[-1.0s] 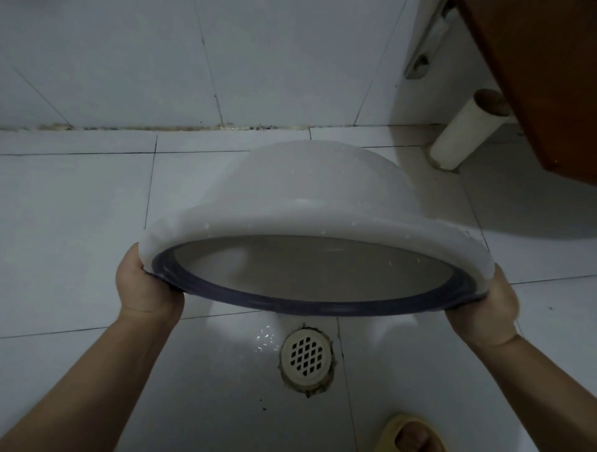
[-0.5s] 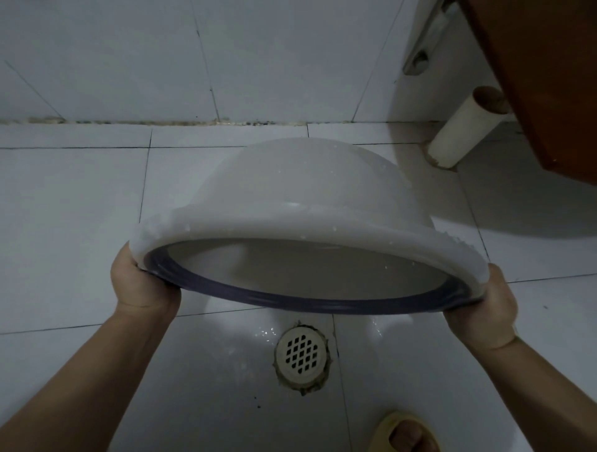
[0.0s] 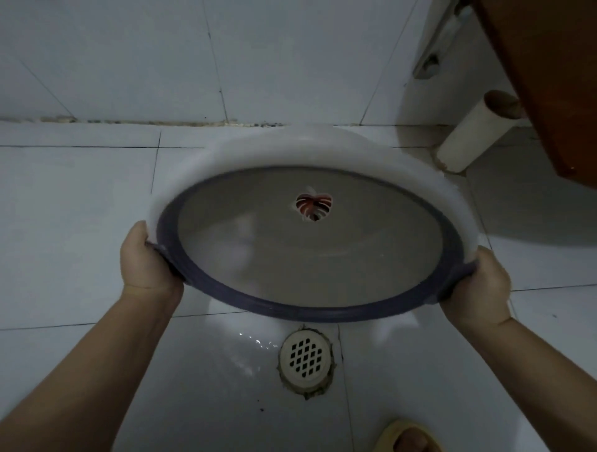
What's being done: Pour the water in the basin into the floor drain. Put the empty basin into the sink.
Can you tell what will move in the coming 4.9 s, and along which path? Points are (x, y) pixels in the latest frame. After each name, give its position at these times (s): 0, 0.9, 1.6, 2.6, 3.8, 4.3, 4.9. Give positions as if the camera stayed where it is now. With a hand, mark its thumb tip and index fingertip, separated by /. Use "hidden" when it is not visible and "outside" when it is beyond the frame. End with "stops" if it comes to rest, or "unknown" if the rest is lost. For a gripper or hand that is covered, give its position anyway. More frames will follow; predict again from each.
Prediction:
white plastic basin with purple rim: (312, 224) (271, 218) outside hidden hidden hidden hidden
left hand: (159, 218)/(182, 204) (135, 174)/(158, 186) unknown
right hand: (431, 253)/(439, 262) (371, 156)/(363, 163) outside unknown

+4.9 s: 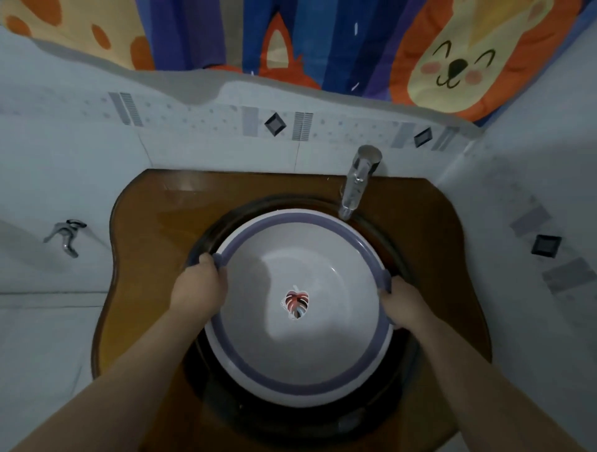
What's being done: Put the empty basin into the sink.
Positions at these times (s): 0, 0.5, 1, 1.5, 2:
left hand: (220, 263)/(210, 268) (219, 288)/(211, 273) (213, 301)/(192, 276) (217, 273)/(204, 248) (212, 277)/(207, 262)
right hand: (380, 285)/(382, 291) (374, 293)/(383, 256) (371, 275)/(368, 236) (373, 296)/(379, 253) (373, 297)/(377, 253)

